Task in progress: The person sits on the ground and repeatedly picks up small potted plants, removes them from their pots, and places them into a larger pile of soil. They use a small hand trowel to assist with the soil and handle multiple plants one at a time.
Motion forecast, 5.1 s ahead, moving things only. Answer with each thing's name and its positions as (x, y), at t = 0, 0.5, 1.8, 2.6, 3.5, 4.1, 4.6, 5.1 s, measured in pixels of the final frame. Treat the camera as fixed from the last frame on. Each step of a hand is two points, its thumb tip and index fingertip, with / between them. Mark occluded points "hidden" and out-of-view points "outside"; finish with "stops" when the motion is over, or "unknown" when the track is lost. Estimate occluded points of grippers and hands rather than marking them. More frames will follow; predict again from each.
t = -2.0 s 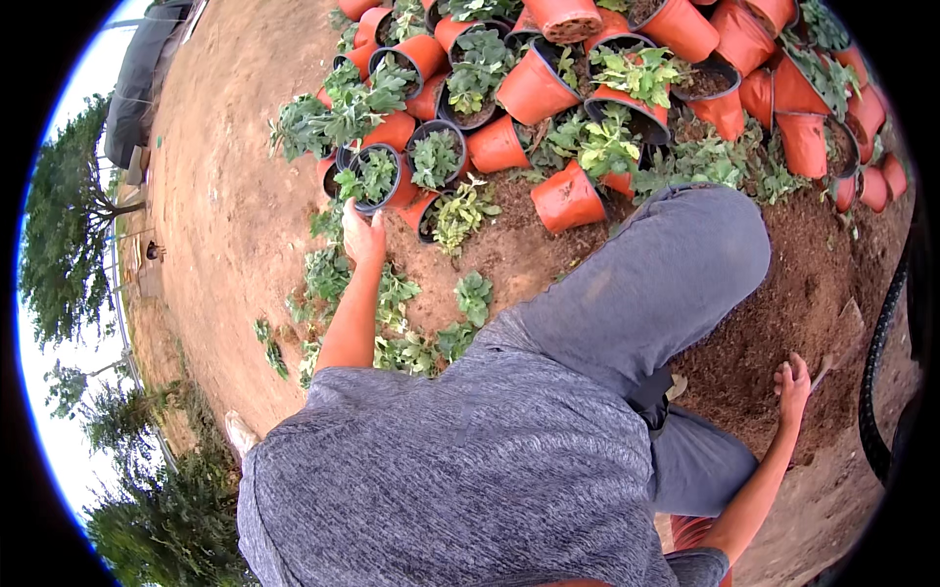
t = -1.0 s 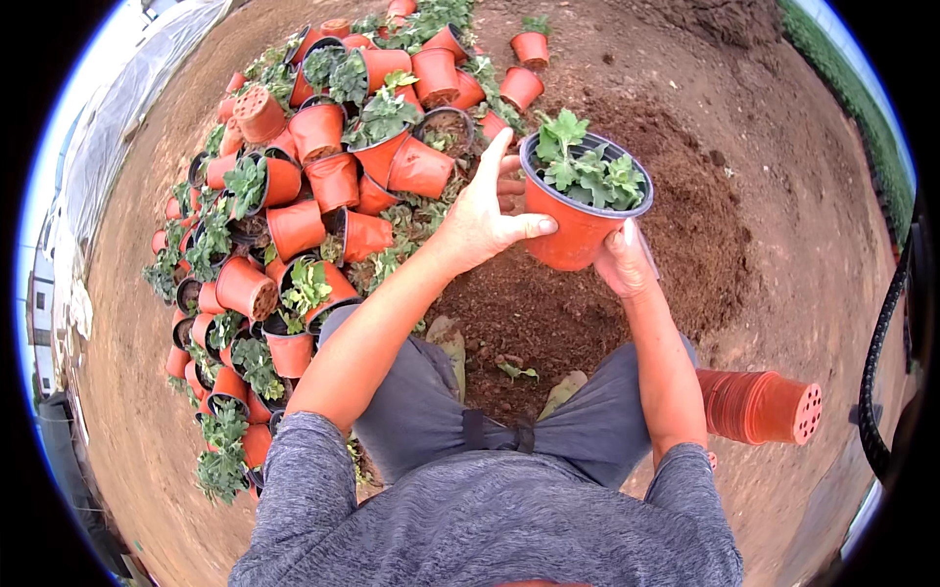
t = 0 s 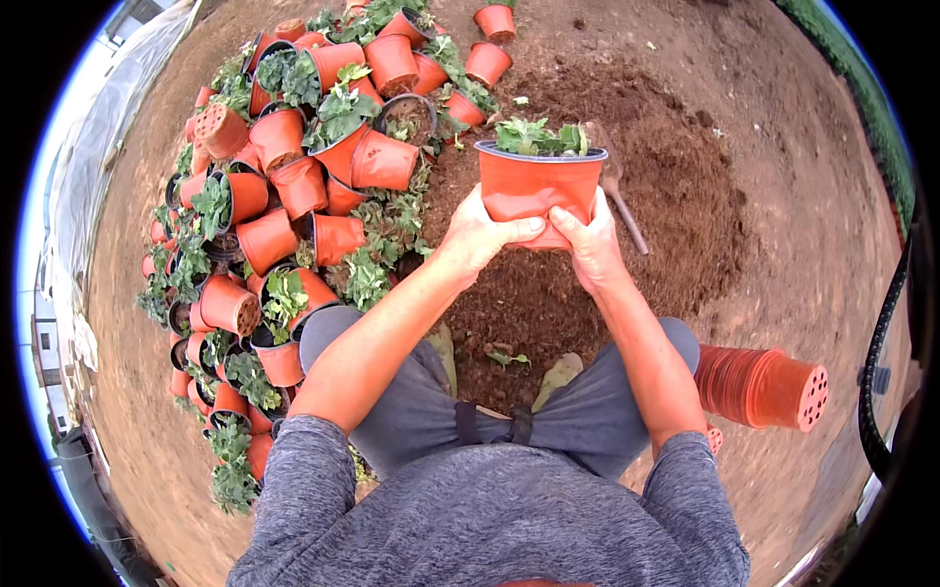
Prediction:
orange plastic pot: (539, 192) (575, 188) (548, 218) (593, 179) (687, 160) (675, 275) (695, 456) (689, 432)
short leafy green plant: (540, 138) (574, 140) (512, 169) (429, 135) (459, 133) (462, 144) (465, 159) (467, 171)
left hand: (545, 223)/(525, 179) (531, 219)/(523, 169) (537, 192)/(527, 167) (443, 123)/(433, 106) (477, 138)/(460, 115) (481, 162)/(469, 139) unknown
right hand: (556, 208)/(566, 175) (646, 189)/(584, 163) (603, 197)/(561, 185) (657, 184)/(626, 168) (734, 160)/(786, 154) (683, 282)/(720, 262) (693, 460)/(724, 465) (706, 433)/(728, 431)

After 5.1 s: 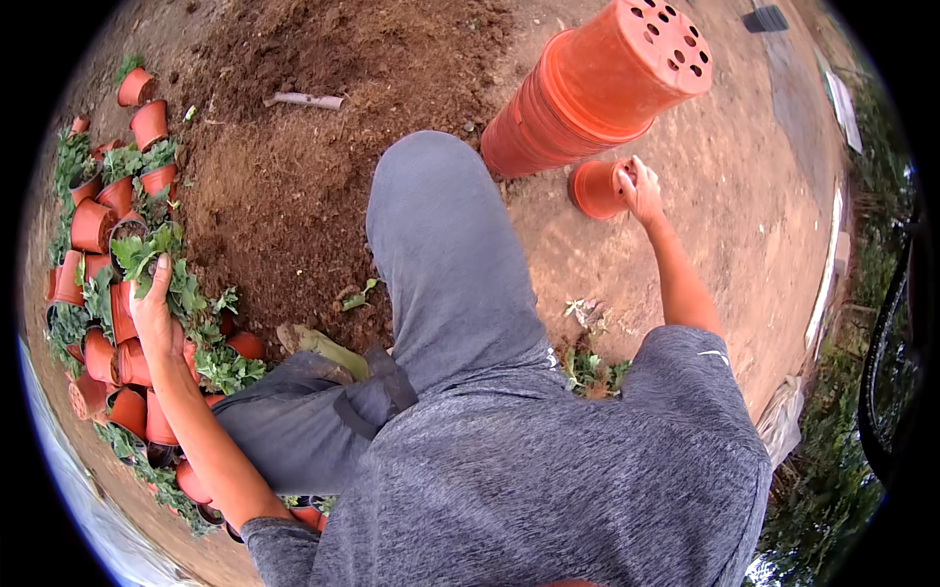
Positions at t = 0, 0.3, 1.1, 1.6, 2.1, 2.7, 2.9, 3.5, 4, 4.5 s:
short leafy green plant: (150, 254) (116, 282) (449, 524) hidden hidden hidden hidden hidden hidden hidden
orange pot with grey interior: (201, 480) (201, 480) (201, 480) (201, 480) (212, 491) (128, 249) (137, 244) (153, 243) (184, 200) (181, 221)
small wilted plant: hidden hidden hidden hidden (205, 494) (120, 245) (135, 237) (138, 221) (181, 200) (177, 238)
pink plant label: hidden hidden hidden hidden hidden (109, 289) (115, 274) (127, 274) (158, 232) (143, 297)
left hand: (161, 259)/(157, 249) (113, 291)/(119, 270) (443, 539)/(438, 533) (234, 485)/(221, 497) (225, 492)/(224, 498) (145, 321)/(82, 317) (137, 333)/(112, 268) (167, 275)/(136, 243) (129, 309)/(115, 266) (144, 301)/(131, 290)
right hand: (619, 176)/(642, 155) (603, 195)/(607, 185) (268, 115)/(252, 106) (262, 159)/(257, 153) (249, 183)/(246, 178) (153, 267)/(153, 194) (170, 277)/(164, 181) (171, 234)/(171, 192) (213, 137)/(186, 175) (190, 171)/(189, 176)

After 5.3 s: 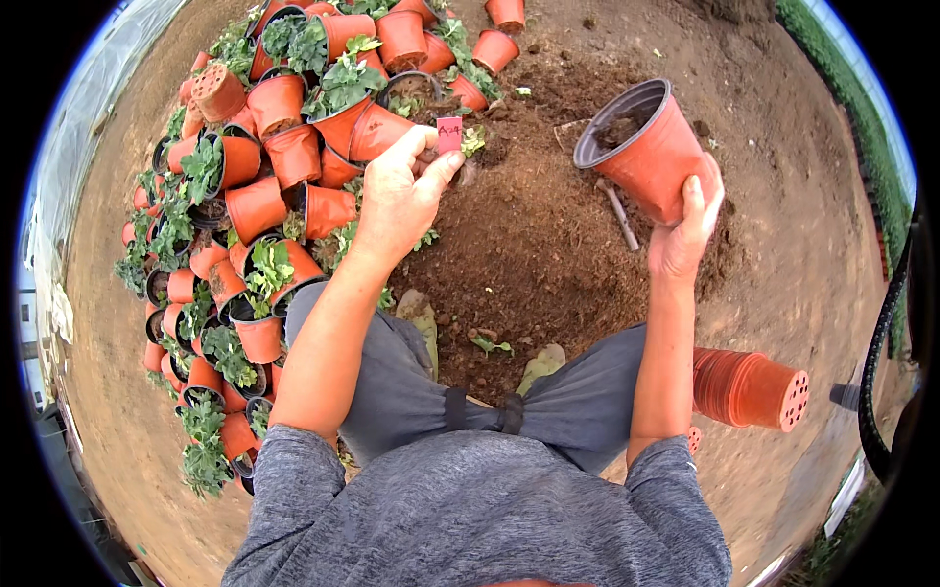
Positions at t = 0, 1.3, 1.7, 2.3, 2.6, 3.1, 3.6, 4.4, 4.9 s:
orange pot with grey interior: (646, 150) (822, 247) (767, 395) (776, 395) stops
small wilted plant: (470, 148) (482, 172) (454, 204) (537, 226) (557, 243) (699, 388) hidden hidden hidden
pink plant label: (449, 136) (466, 151) (448, 184) (515, 188) (533, 205) (526, 184) (667, 410) hidden hidden
tall light green plant: (269, 273) (269, 273) (269, 273) (269, 273) (269, 273) (269, 273) (269, 273) (269, 273) (268, 251)
left hand: (458, 158)/(449, 156) (464, 176)/(458, 165) (436, 198)/(434, 194) (529, 221)/(531, 219) (543, 243)/(551, 236) (539, 212)/(539, 209) (472, 188)/(481, 168) (243, 337)/(236, 331) (268, 283)/(262, 275)
right hand: (698, 176)/(705, 155) (837, 248)/(874, 227) (785, 382)/(818, 364) (611, 326)/(643, 283) (552, 240)/(557, 219) (708, 389)/(710, 381) (522, 565)/(523, 567) (619, 429)/(625, 426) (697, 364)/(704, 355)

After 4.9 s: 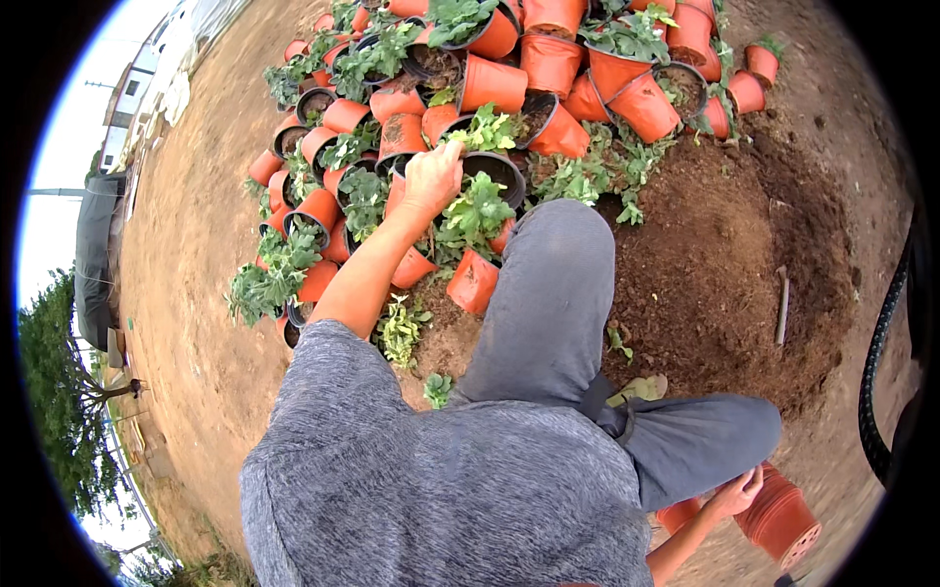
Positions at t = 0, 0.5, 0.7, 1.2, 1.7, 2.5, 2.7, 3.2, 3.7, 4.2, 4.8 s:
orange plastic pot: (488, 179) (573, 125) (720, 156) (781, 259) (772, 248) (789, 268) (784, 263) (763, 263) (760, 252) (750, 259) (890, 277)
tall light green plant: (486, 132) (570, 92) (712, 78) (829, 207) (799, 181) (827, 192) (791, 173) (754, 158) (762, 156) (769, 112) (729, 46)
left hand: (458, 162)/(457, 151) (514, 80)/(517, 67) (670, 61)/(676, 56) (782, 282)/(777, 216) (771, 262)/(754, 233) (762, 295)/(774, 232) (761, 214)/(763, 183) (765, 232)/(762, 212) (776, 223)/(774, 189) (770, 168)/(774, 155) (754, 114)/(754, 117)
right hand: (750, 468)/(757, 464) (756, 286)/(763, 254) (781, 245)/(771, 167) (788, 299)/(776, 243) (804, 281)/(779, 256) (814, 310)/(794, 253) (813, 313)/(798, 269) (795, 286)/(779, 257) (789, 284)/(773, 250) (774, 288)/(756, 256) (884, 290)/(915, 312)

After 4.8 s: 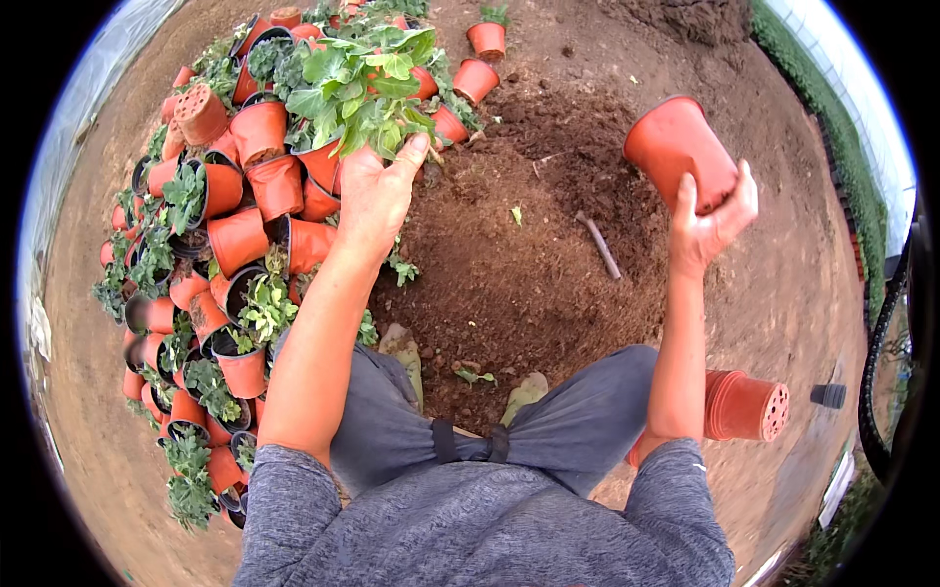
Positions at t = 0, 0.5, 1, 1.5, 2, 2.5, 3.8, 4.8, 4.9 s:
orange plastic pot: (681, 153) (708, 184) (621, 441) (654, 445) (663, 453) stops
tall light green plant: (364, 91) (392, 97) (413, 118) (420, 133) (159, 214) (335, 563) hidden hidden hidden
orange plastic pot: hidden hidden hidden hidden hidden hidden (548, 244) (554, 250) (534, 262)
dried brown plant remains: hidden hidden hidden hidden hidden hidden (558, 218) (519, 211) (504, 226)
left hand: (422, 133)/(428, 133) (432, 154)/(431, 147) (427, 170)/(424, 157) (423, 178)/(418, 168) (201, 249)/(200, 248) (319, 545)/(316, 544) (539, 304)/(493, 186) (506, 253)/(491, 210) (519, 262)/(507, 234)
right hand: (683, 169)/(740, 156) (713, 197)/(763, 189) (594, 449)/(627, 431) (652, 439)/(680, 438) (636, 454)/(640, 450) (615, 416)/(613, 409) (572, 296)/(553, 221) (609, 255)/(577, 224) (599, 257)/(566, 225)

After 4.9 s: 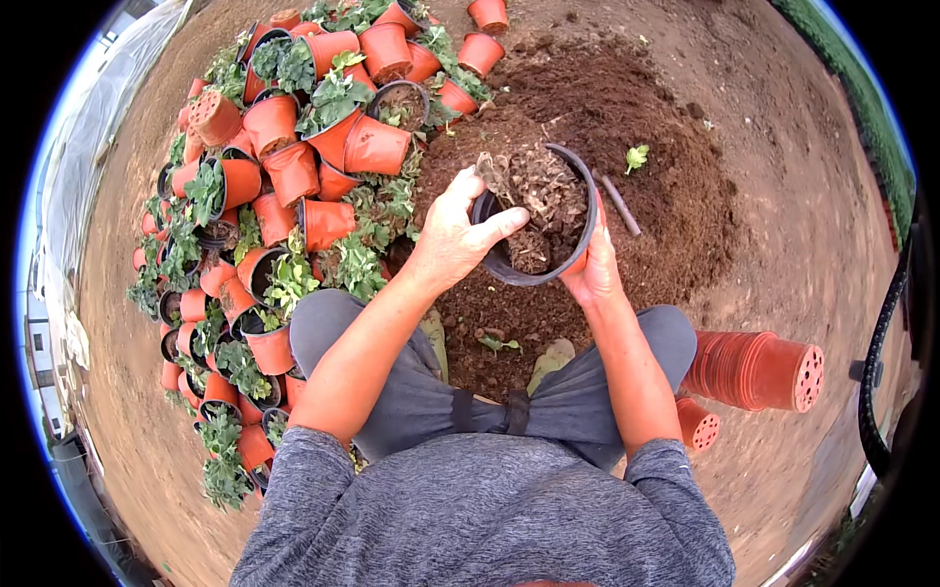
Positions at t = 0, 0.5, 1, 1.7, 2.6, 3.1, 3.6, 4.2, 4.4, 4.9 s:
orange plastic pot: (539, 216) (636, 165) (688, 89) (684, 400) (694, 425) stops
dried brown plant remains: (501, 179) (277, 226) hidden hidden hidden hidden hidden hidden hidden hidden
orange plastic pot: (260, 271) (260, 271) (260, 271) hidden (378, 194) (566, 203) (544, 212) (575, 204) (563, 214) (543, 214)
tall light green plant: (292, 277) (292, 277) (292, 277) hidden (346, 170) (600, 114) (564, 118) (531, 118) (481, 145) (457, 151)
left hand: (518, 214)/(507, 189) (305, 241)/(305, 223) (275, 335)/(261, 322) (235, 273)/(239, 262) (329, 187)/(343, 184) (546, 234)/(523, 164) (551, 221)/(531, 176) (508, 196)/(503, 157) (530, 219)/(526, 177) (522, 197)/(505, 164)
right hand: (604, 205)/(573, 178) (695, 187)/(676, 166) (710, 90)/(751, 81) (684, 419)/(729, 405) (749, 342)/(781, 301) (599, 241)/(577, 191) (561, 226)/(573, 186) (637, 218)/(602, 193) (610, 218)/(592, 195) (595, 215)/(564, 199)

